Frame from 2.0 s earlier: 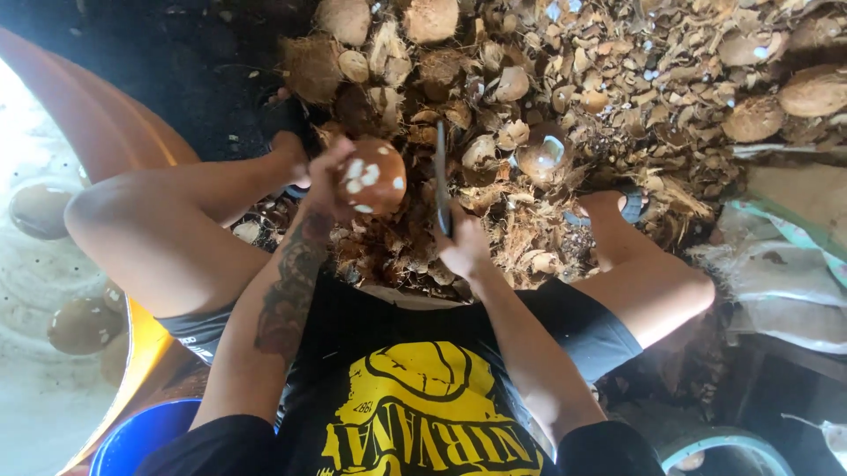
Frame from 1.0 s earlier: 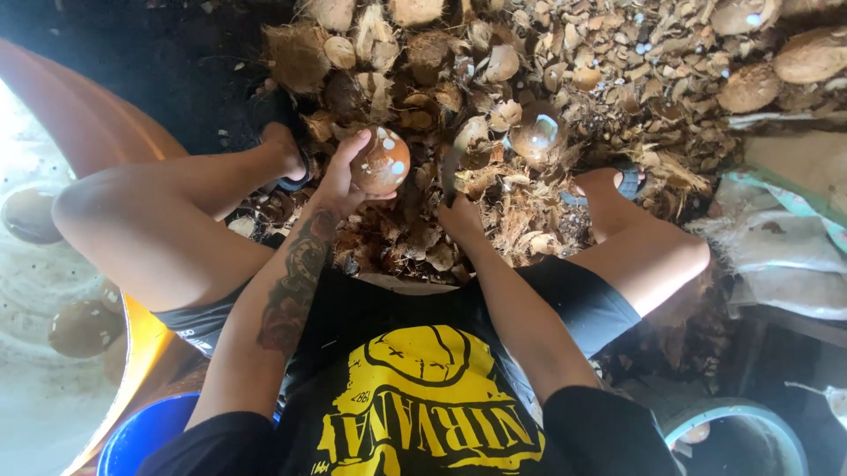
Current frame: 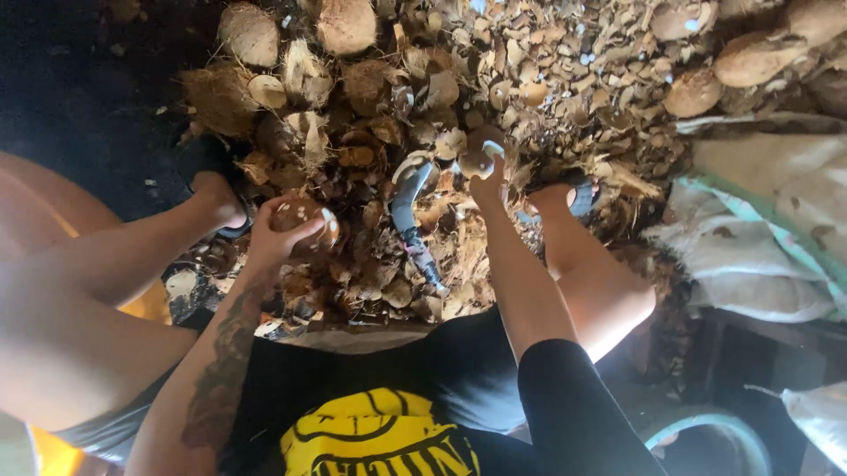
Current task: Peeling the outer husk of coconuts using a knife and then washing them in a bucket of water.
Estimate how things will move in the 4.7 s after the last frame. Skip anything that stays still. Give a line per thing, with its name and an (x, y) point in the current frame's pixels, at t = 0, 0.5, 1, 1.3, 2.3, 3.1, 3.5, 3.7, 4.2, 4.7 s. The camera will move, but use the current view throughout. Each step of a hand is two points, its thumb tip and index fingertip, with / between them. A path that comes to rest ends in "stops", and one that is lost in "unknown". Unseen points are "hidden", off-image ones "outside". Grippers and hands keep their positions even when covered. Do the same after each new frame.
peeled coconut with white spots: (304, 225) (302, 222) (302, 221) (306, 215) outside (8, 442) outside outside outside outside
cracked peeled coconut: (482, 152) (477, 156) (481, 166) (469, 170) outside outside outside outside outside hidden
left hand: (330, 218)/(296, 199) (326, 217)/(292, 197) (331, 218)/(296, 198) (340, 204)/(301, 180) outside outside outside outside outside (83, 249)/(85, 205)
right hand: (474, 172)/(490, 151) (462, 169)/(482, 160) (474, 174)/(487, 163) (476, 180)/(487, 166) outside outside/(3, 327) outside outside outside (294, 181)/(273, 145)

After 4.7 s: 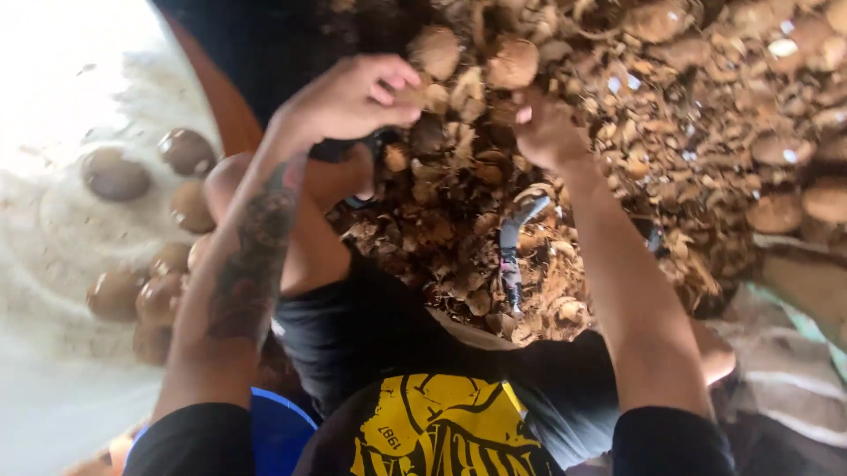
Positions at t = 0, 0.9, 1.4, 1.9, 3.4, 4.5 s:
curved knife: (511, 246) (511, 246) (511, 246) (504, 233) hidden (569, 236)
curved coconut shell piece: hidden (452, 118) (539, 145) hidden hidden hidden
left hand: (408, 117)/(414, 86) (390, 116)/(389, 80) (384, 123)/(382, 88) (401, 133)/(399, 104) (466, 191)/(463, 173) (413, 231)/(408, 231)
right hand: (523, 130)/(511, 98) (445, 148)/(454, 126) (521, 165)/(538, 160) (502, 266)/(526, 239) (554, 291)/(553, 291) (585, 262)/(593, 267)

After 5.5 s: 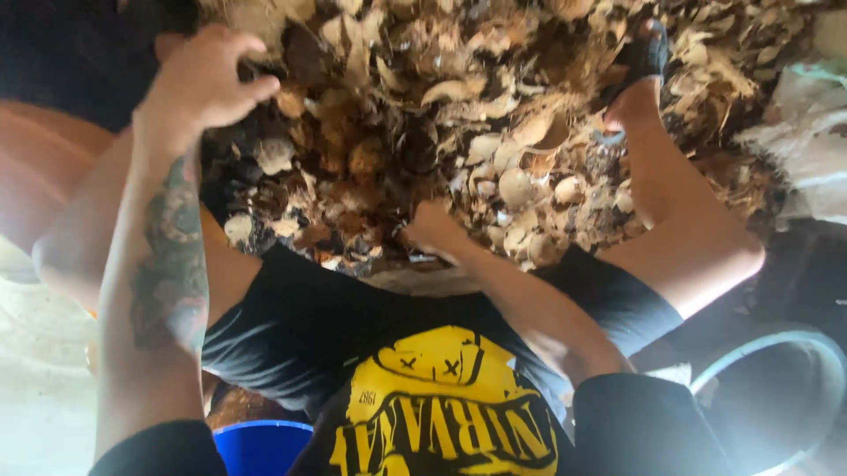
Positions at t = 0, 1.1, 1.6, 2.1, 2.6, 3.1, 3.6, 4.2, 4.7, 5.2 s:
curved knife: hidden (403, 238) (530, 179) (417, 210) (423, 193) (430, 175) (437, 158) (426, 151) (545, 96) (526, 120)
left hand: (265, 91)/(256, 53) (236, 97)/(224, 64) (350, 192)/(365, 171) (273, 184)/(256, 161) (278, 175)/(270, 172) (326, 151)/(319, 133) (329, 151)/(329, 122) (307, 107)/(300, 87) (311, 99)/(299, 70) (384, 198)/(379, 188)
right hand: (417, 234)/(427, 238) (385, 233)/(387, 240) (530, 217)/(539, 221) (442, 226)/(449, 228) (445, 234)/(453, 234) (532, 186)/(535, 188) (472, 208)/(475, 207) (446, 166)/(445, 168) (613, 67)/(594, 82) (512, 154)/(518, 153)

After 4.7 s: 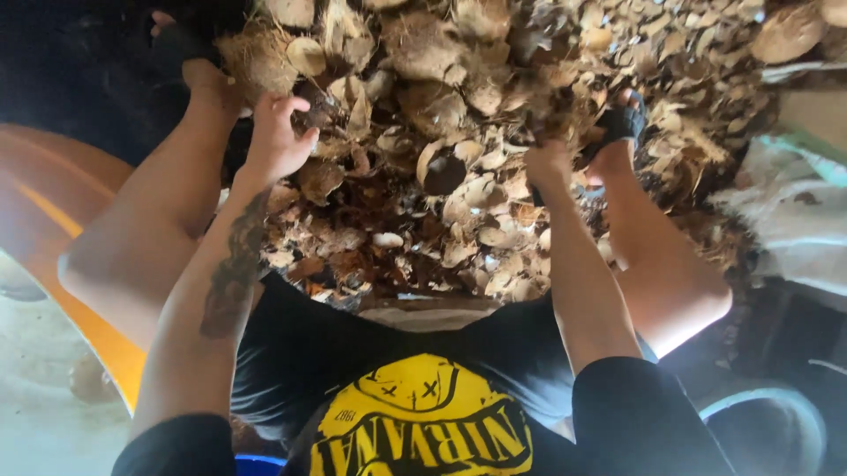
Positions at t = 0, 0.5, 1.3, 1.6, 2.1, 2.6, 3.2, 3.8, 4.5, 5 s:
curved knife: (537, 139) (519, 160) (491, 164) (496, 212) (474, 192) (446, 160) (443, 179) (440, 166) (410, 231) (507, 299)
coconut with fibrous husk: (322, 111) (322, 111) (322, 111) (324, 89) (325, 105) (312, 96) (364, 172) (381, 195) (345, 167) (354, 168)
left hand: (316, 132)/(306, 105) (381, 228)/(376, 218) (350, 132)/(296, 86) (358, 94)/(295, 65) (332, 105)/(304, 83) (275, 107)/(298, 71) (356, 176)/(346, 147) (371, 176)/(390, 169) (319, 135)/(325, 132) (335, 145)/(324, 138)
right hand: (600, 117)/(583, 129) (506, 191)/(511, 190) (471, 192)/(497, 196) (482, 239)/(498, 253) (470, 234)/(487, 232) (415, 210)/(435, 202) (415, 207)/(438, 204) (416, 202)/(429, 190) (422, 275)/(423, 277) (450, 278)/(441, 280)

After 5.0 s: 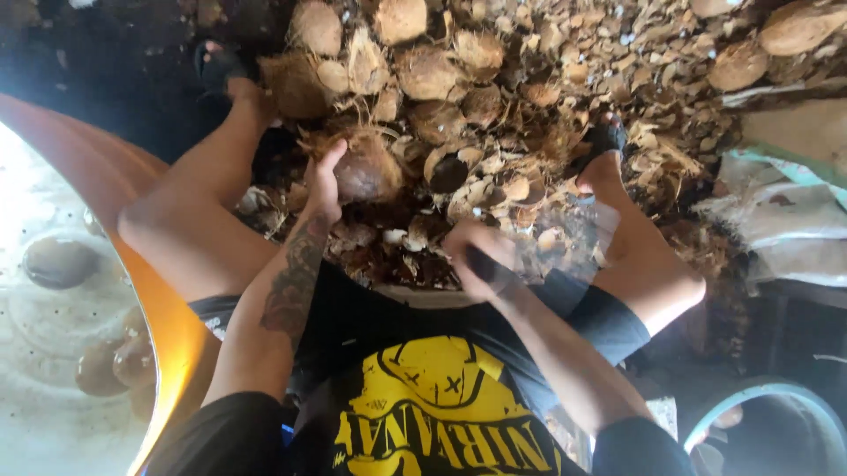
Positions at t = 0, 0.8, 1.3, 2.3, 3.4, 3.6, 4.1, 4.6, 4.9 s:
curved knife: (510, 271) (456, 239) (602, 341) (441, 213) (432, 220) (443, 214) (463, 188) (469, 174) (477, 167)
coconut with fibrous husk: (363, 164) (357, 154) (360, 178) (370, 167) (359, 159) (366, 166) (366, 185) (399, 211) (399, 224)
left hand: (348, 137)/(336, 136) (356, 181)/(318, 140) (330, 140)/(337, 148) (327, 144)/(345, 144) (305, 131)/(327, 126) (327, 140)/(346, 141) (328, 151)/(359, 121) (404, 167)/(395, 187) (404, 184)/(403, 202)
right hand: (455, 252)/(446, 255) (452, 265)/(447, 271) (472, 274)/(474, 276) (444, 263)/(443, 278) (446, 262)/(447, 276) (455, 269)/(452, 269) (461, 231)/(475, 226) (466, 186)/(466, 193) (373, 188)/(375, 196)

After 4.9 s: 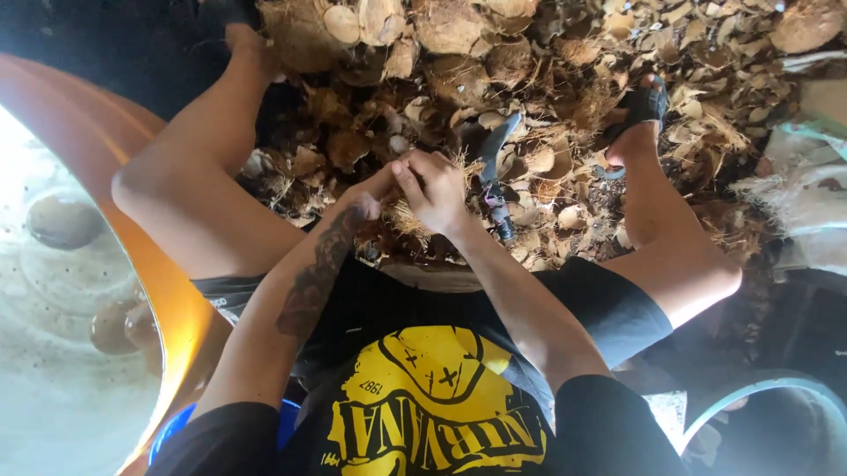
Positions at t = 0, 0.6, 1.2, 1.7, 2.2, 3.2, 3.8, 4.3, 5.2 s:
coconut with fibrous husk: (421, 201) (420, 191) (429, 206) (422, 204) (417, 210) (492, 193) (562, 198) (642, 163) (701, 161)
strip of husk fiber: hidden hidden (510, 161) (534, 133) (521, 115) (664, 168) (676, 225) (682, 253) (705, 240)
left hand: (428, 156)/(426, 175) (422, 141)/(441, 151) (444, 151)/(452, 150) (446, 202)/(464, 165) (440, 204)/(451, 180) (493, 193)/(509, 144) (521, 178)/(563, 151) (639, 128)/(660, 112) (710, 124)/(733, 134)
right hand: (395, 164)/(397, 172) (527, 103)/(488, 129) (453, 138)/(450, 176) (518, 118)/(500, 159) (512, 118)/(465, 163) (626, 153)/(598, 154) (803, 267)/(797, 263) (676, 250)/(713, 272) (657, 235)/(685, 243)

